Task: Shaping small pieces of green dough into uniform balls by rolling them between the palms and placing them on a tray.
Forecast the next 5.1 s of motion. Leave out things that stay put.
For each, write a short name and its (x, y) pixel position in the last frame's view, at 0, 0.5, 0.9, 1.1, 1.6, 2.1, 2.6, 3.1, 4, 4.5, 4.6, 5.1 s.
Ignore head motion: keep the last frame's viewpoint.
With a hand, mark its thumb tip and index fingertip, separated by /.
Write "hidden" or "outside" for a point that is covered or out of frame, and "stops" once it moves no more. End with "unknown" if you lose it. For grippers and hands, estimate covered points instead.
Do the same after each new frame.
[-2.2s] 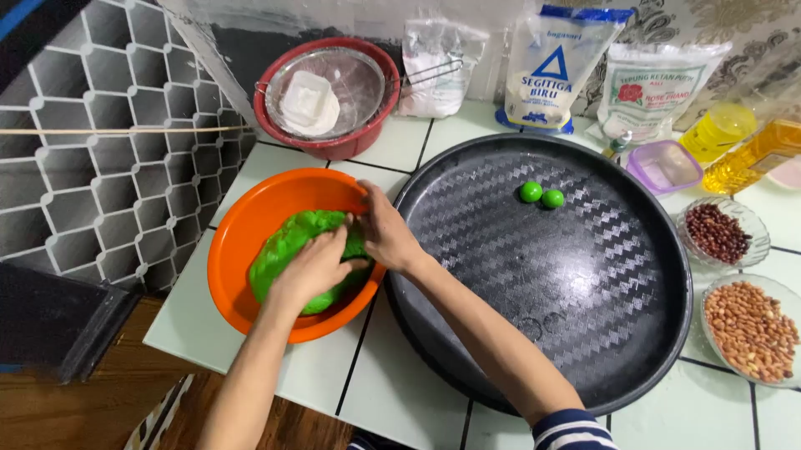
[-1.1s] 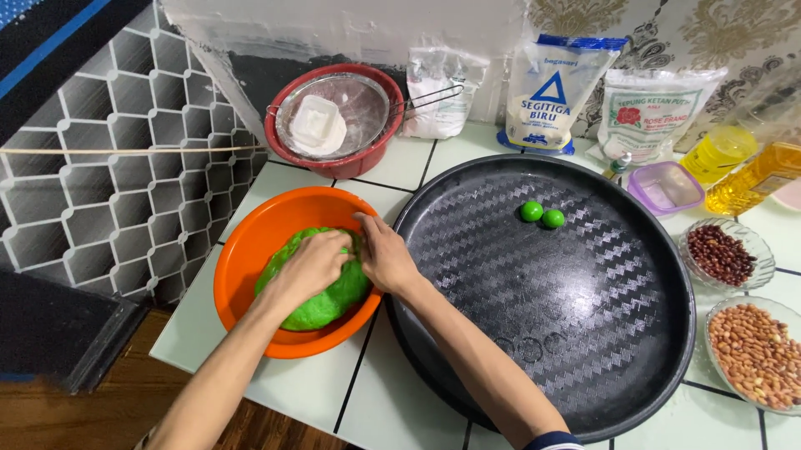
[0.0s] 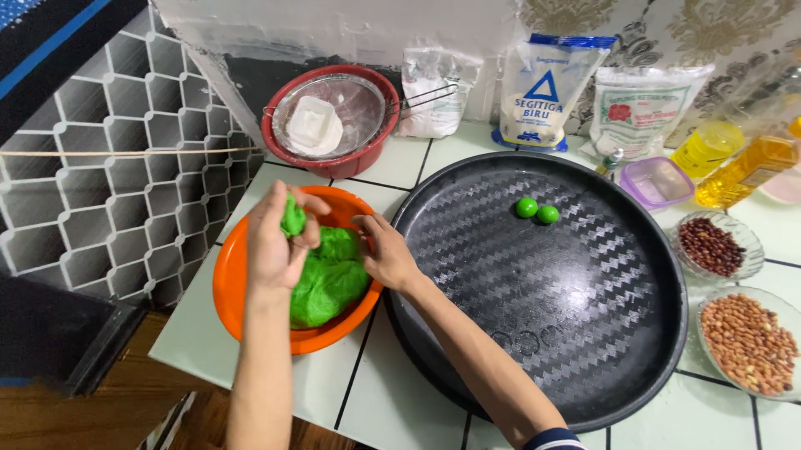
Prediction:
small piece of green dough: (292, 217) (430, 239) (541, 244) (534, 250) (638, 252) (620, 274) (597, 286) (463, 223) (526, 252) (597, 258) (591, 258) (576, 257)
left hand: (275, 184)/(300, 201) (384, 194)/(422, 231) (525, 255)/(531, 222) (538, 262)/(535, 235) (346, 207)/(344, 192) (385, 262)/(351, 223) (579, 289)/(578, 227) (465, 210)/(482, 213) (487, 227)/(539, 200) (504, 225)/(541, 225) (513, 228)/(547, 230) (539, 241)/(560, 227)
right hand: (362, 240)/(350, 223) (478, 234)/(466, 208) (535, 267)/(545, 218) (530, 273)/(530, 223) (631, 263)/(638, 229) (611, 253)/(636, 217) (591, 263)/(644, 227) (643, 259)/(660, 228) (524, 265)/(525, 227) (583, 253)/(576, 237) (600, 254)/(563, 243) (583, 245)/(557, 241)

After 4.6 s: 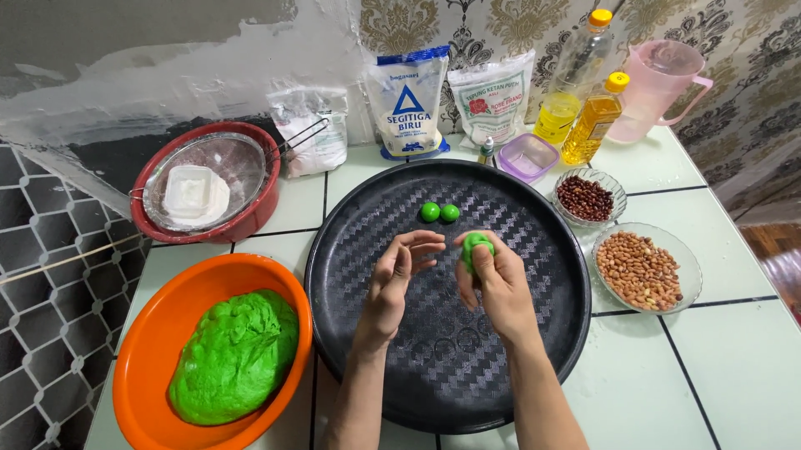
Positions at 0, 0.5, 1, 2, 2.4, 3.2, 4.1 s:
small piece of green dough: (477, 249) (464, 252) (447, 247) (395, 258) (388, 264) (458, 258) (423, 249)
left hand: (399, 246)/(435, 234) (424, 251)/(444, 229) (459, 269)/(442, 214) (366, 240)/(401, 265) (375, 240)/(400, 249) (437, 273)/(450, 227) (386, 243)/(424, 224)
right hand: (482, 243)/(451, 242) (466, 240)/(445, 243) (477, 248)/(461, 210) (446, 256)/(436, 229) (443, 259)/(434, 232) (461, 259)/(445, 269) (432, 273)/(416, 266)

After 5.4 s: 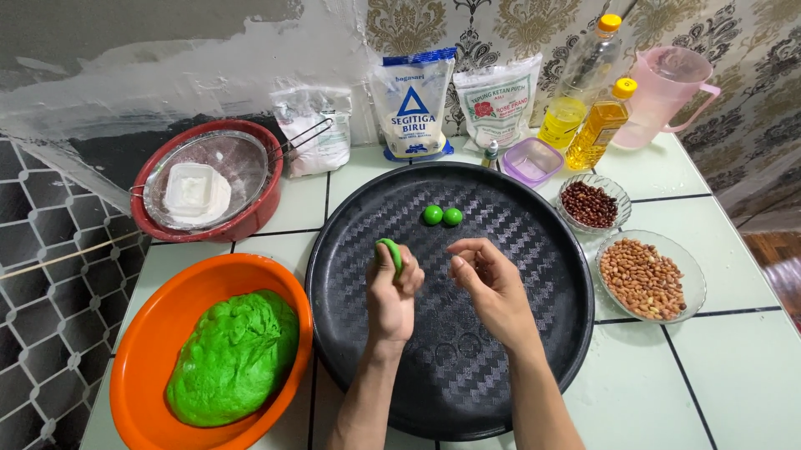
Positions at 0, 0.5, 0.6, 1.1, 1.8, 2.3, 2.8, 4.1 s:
small piece of green dough: (390, 256) (394, 259) (386, 274) (390, 264) (487, 248) (484, 259) (489, 248) (486, 258)
left hand: (375, 247)/(408, 263) (393, 248)/(411, 244) (357, 249)/(389, 281) (402, 253)/(413, 235) (418, 264)/(440, 235) (436, 264)/(446, 249) (438, 264)/(446, 251) (446, 265)/(452, 243)
right hand: (456, 259)/(445, 248) (452, 261)/(442, 248) (450, 262)/(440, 249) (446, 266)/(439, 241) (484, 244)/(468, 238) (503, 247)/(471, 249) (496, 247)/(483, 224) (486, 246)/(494, 206)

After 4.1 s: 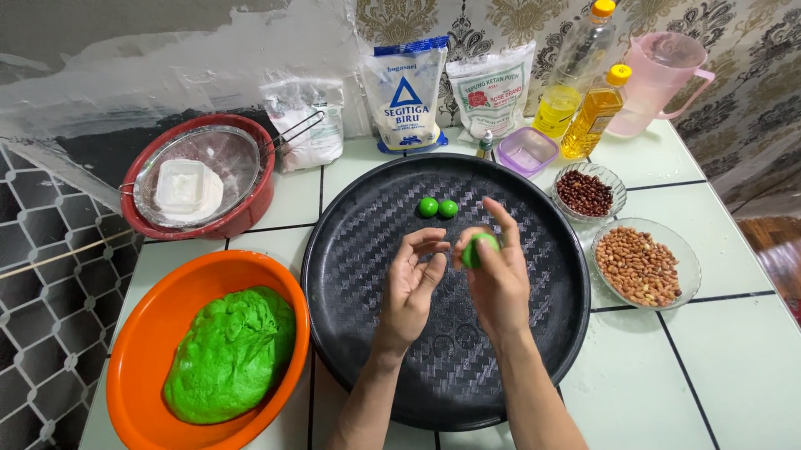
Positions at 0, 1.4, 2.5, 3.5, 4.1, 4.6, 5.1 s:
small piece of green dough: (479, 250) (399, 279) (470, 257) (479, 254) (454, 248) (462, 254) (441, 277)
left hand: (440, 259)/(445, 236) (383, 253)/(390, 238) (363, 240)/(409, 226) (408, 237)/(407, 224) (397, 249)/(391, 232) (449, 288)/(437, 253) (445, 298)/(428, 243)
right hand: (480, 238)/(487, 198) (473, 256)/(463, 241) (486, 250)/(461, 258) (475, 255)/(463, 235) (449, 247)/(431, 242) (457, 245)/(444, 251) (440, 273)/(430, 292)

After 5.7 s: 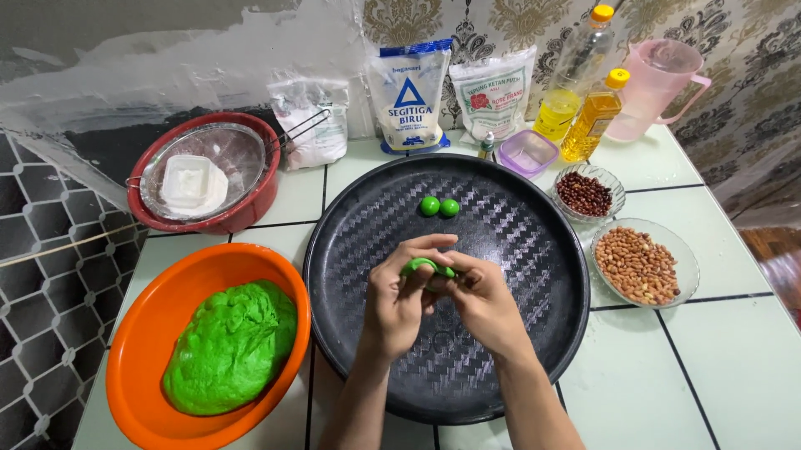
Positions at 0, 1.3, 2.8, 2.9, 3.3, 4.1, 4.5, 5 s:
small piece of green dough: (427, 267) (396, 240) (444, 263) (453, 250) (451, 238) (468, 246) (466, 239) (463, 239)
left hand: (427, 265)/(448, 268) (406, 239)/(393, 203) (411, 238)/(419, 221) (404, 232)/(417, 221) (399, 232)/(412, 225) stops
right hand: (434, 283)/(416, 274) (435, 258)/(429, 242) (445, 261)/(426, 257) (450, 244)/(434, 237) (448, 241)/(435, 235) (458, 244)/(469, 209) (468, 236)/(477, 201) (446, 242)/(456, 210)

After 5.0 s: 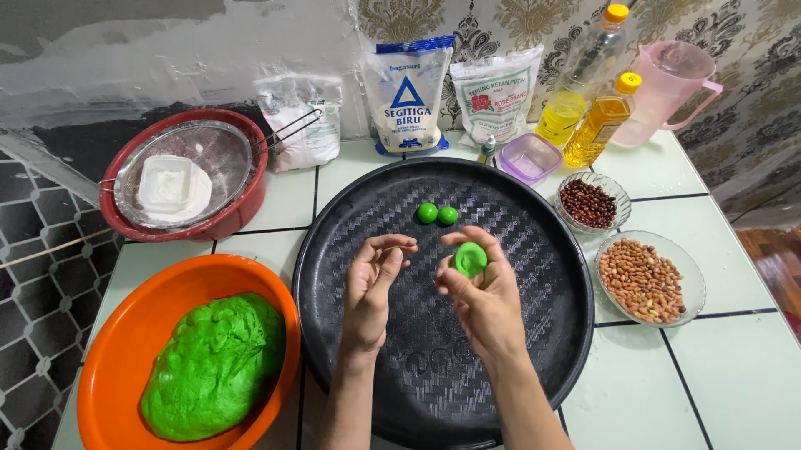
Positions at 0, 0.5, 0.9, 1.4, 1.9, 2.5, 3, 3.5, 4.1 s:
small piece of green dough: (469, 260) (472, 259) (470, 283) (466, 273) (478, 275) (478, 287) (495, 344) (471, 365) (464, 334)
left hand: (397, 250)/(409, 241) (377, 244)/(410, 239) (354, 246)/(399, 243) (413, 270)/(441, 250) (403, 258)/(398, 245) (427, 274)/(431, 230) (516, 380)/(481, 265) (464, 406)/(432, 272) (453, 365)/(439, 235)
right hand: (451, 265)/(461, 227) (468, 256)/(456, 253) (488, 250)/(456, 286) (462, 265)/(457, 243) (458, 265)/(447, 241) (471, 268)/(502, 231) (541, 272)/(518, 211) (521, 311)/(513, 207) (506, 293)/(508, 198)

